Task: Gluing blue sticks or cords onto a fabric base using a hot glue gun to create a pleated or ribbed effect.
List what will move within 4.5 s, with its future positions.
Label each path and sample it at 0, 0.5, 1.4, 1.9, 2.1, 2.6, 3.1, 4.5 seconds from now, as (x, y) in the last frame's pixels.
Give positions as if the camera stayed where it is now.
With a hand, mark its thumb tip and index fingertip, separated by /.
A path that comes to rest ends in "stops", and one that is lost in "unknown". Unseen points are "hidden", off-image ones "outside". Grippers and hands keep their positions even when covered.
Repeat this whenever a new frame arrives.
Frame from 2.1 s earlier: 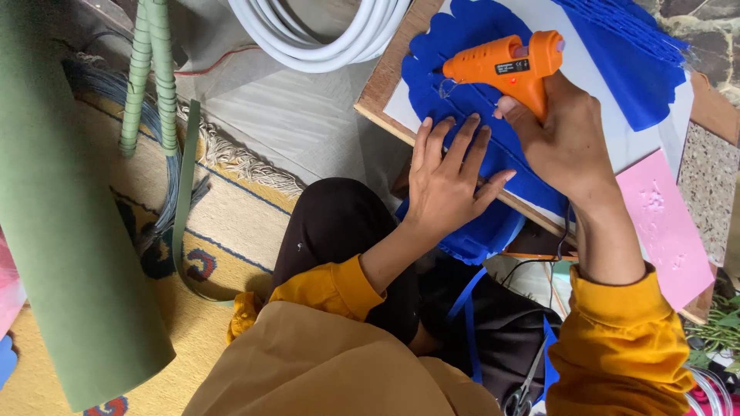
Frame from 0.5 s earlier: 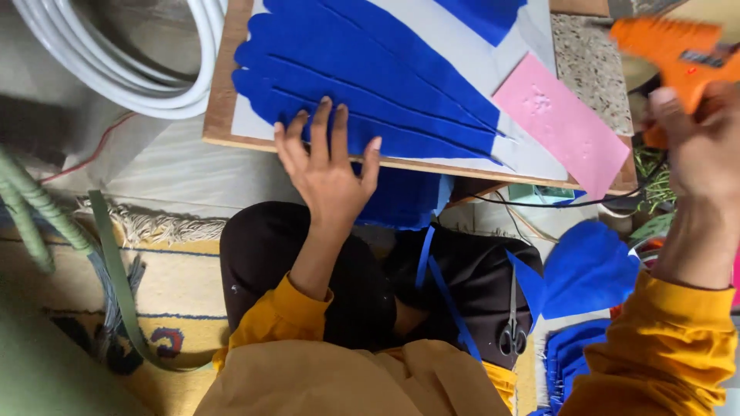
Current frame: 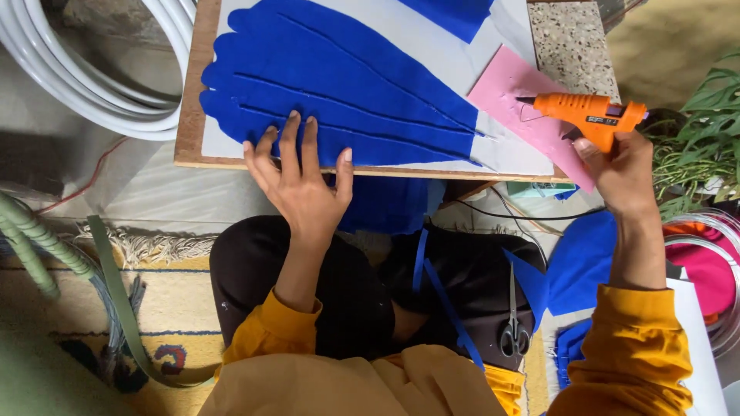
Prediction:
thin blue wrapped stick: (361, 134) (359, 131) (344, 119) (345, 121) (346, 121) (343, 121) (368, 128) (366, 119)
left hand: (345, 146)/(314, 121) (346, 144)/(312, 118) (315, 139)/(284, 116) (318, 141)/(267, 104) (319, 141)/(268, 104) (317, 137)/(266, 102) (329, 134)/(287, 98) (332, 140)/(289, 103)
right hand: (582, 148)/(583, 130) (510, 162)/(507, 144) (392, 132)/(366, 120) (392, 132)/(364, 122) (391, 133)/(362, 122) (389, 133)/(360, 119) (530, 165)/(515, 145) (501, 152)/(489, 145)

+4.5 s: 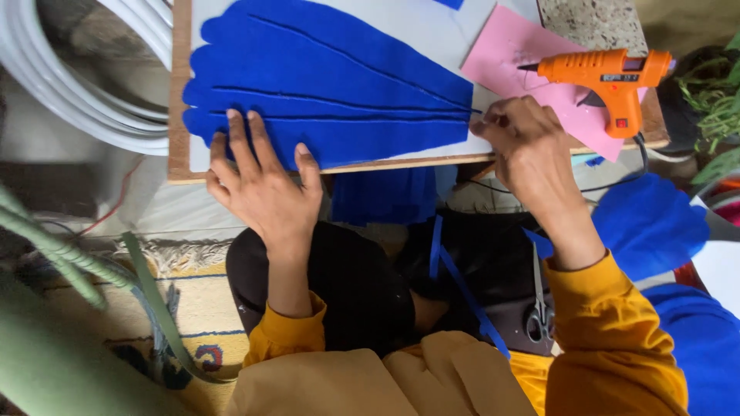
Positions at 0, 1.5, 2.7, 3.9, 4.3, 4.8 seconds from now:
orange hot glue gun: (609, 76) (609, 76) (609, 76) (609, 76) (583, 70) (586, 78)
blue scalloped fabric petal: (324, 89) (355, 98) (335, 64) (328, 81) stops
thin blue wrapped stick: (338, 118) (300, 107) stops
thin blue wrapped stick: (345, 104) (345, 104) (407, 64) (410, 109) stops
thin blue wrapped stick: (361, 62) (361, 62) (393, 41) (407, 85) stops
left hand: (301, 146)/(253, 114) (279, 81)/(255, 64) (294, 77)/(264, 45) (222, 40)/outside (273, 103)/(277, 80) (235, 35)/outside
right hand: (490, 132)/(476, 126) (511, 178)/(501, 153) (427, 98)/(434, 70) (596, 126)/(634, 80) (574, 118)/(592, 93) (578, 123)/(589, 101)

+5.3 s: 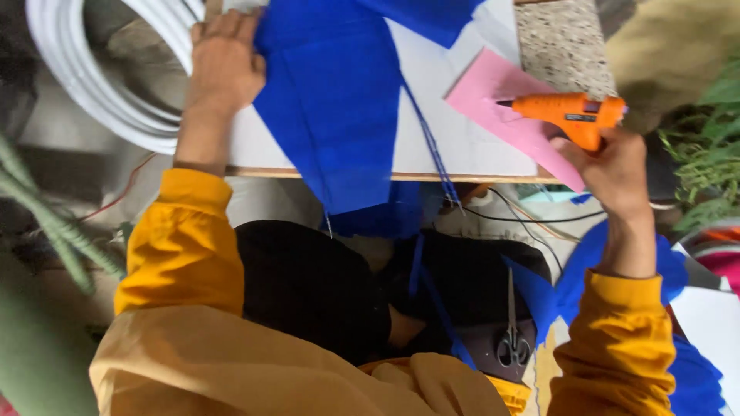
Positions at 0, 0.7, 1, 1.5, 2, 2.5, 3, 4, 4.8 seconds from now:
orange hot glue gun: (575, 113) (666, 100) (624, 163) (564, 133) (395, 49) outside (295, 8) (271, 18) (259, 19)
blue scalloped fabric petal: (335, 92) (315, 111) stops
thin blue wrapped stick: (303, 116) (303, 116) (303, 116) (303, 116) (291, 126) (282, 136) (290, 123) (296, 136) (292, 129)
left hand: (250, 54)/(255, 7) (281, 173)/(291, 157) (283, 176)/(290, 162) (293, 196)/(299, 175) (302, 193)/(313, 173) (299, 194)/(302, 192) (292, 171)/(300, 150) (281, 150)/(283, 123) (272, 139)/(262, 99)
right hand: (562, 148)/(565, 131) (677, 124)/(664, 134) (674, 103)/(658, 88) (571, 138)/(572, 125) unknown

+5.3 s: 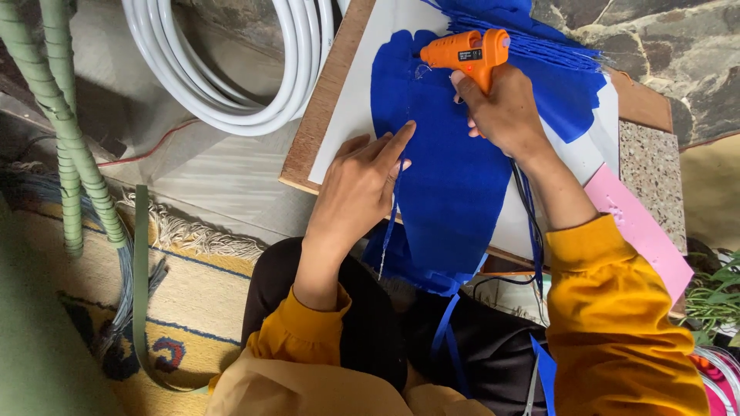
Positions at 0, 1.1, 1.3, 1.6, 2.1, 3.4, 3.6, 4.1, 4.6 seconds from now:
orange hot glue gun: (469, 55) (468, 59) (467, 55) (466, 54) (466, 63) (459, 57) (459, 57) (466, 74) (471, 96)
right hand: (455, 79)/(461, 94) (456, 84)/(472, 88) (456, 81)/(469, 84) (455, 82)/(469, 83) (457, 89)/(473, 94) (450, 75)/(464, 89) (450, 77)/(464, 88) (457, 92)/(475, 111) (464, 115)/(482, 135)

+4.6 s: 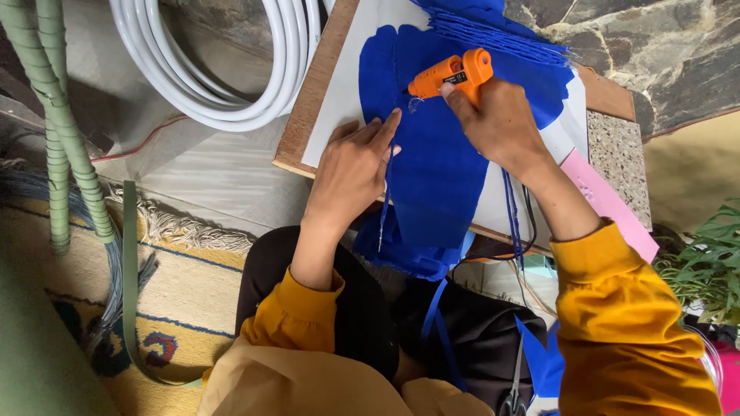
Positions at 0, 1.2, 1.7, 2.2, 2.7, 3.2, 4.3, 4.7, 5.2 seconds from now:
orange hot glue gun: (454, 76) (466, 106) (468, 114) (475, 136) (478, 158) (483, 176) (482, 219) (483, 229) (478, 242)
right hand: (448, 94)/(466, 113) (457, 121)/(474, 135) (461, 130)/(474, 132) (467, 151)/(485, 159) (472, 172)/(493, 187) (476, 191)/(502, 211) (481, 231)/(503, 229) (481, 241)/(505, 239) (477, 252)/(490, 239)

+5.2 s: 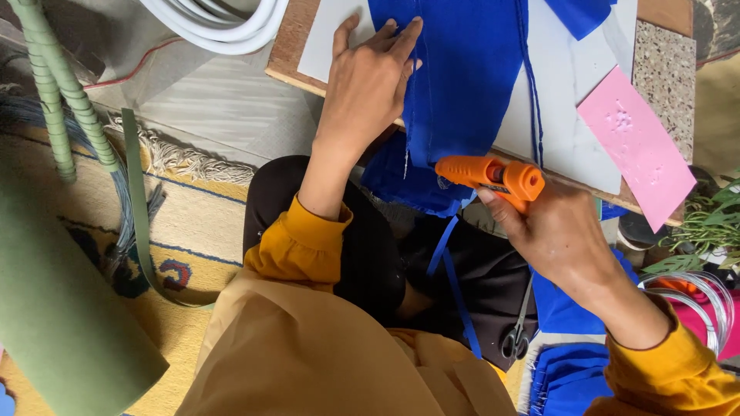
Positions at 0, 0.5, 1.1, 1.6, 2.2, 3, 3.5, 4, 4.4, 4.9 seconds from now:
orange hot glue gun: (495, 179) (601, 195) (702, 157) stops
blue scalloped fabric petal: (457, 44) (457, 44) (457, 44) (457, 44) (457, 44) (457, 44) (457, 44) (442, 4) (451, 10) (452, 24)
thin blue wrapped stick: (413, 54) (411, 58) (416, 56) (429, 63) (422, 53) (418, 44) (419, 46) (418, 27) (425, 33) (426, 44)
left hand: (409, 60)/(413, 20) (410, 60)/(416, 19) (410, 73)/(416, 27) (423, 68)/(425, 22) outside outside (411, 15)/outside outside (398, 29)/(413, 26) (394, 24)/(411, 31)
right hand: (491, 196)/(507, 183) (589, 206)/(583, 204) (678, 180)/(682, 167) (482, 215)/(532, 189) (443, 165)/(457, 167) (440, 166)/(440, 162) (443, 163)/(441, 165) (442, 139)/(445, 130) (432, 142)/(454, 122) (453, 133)/(462, 122)

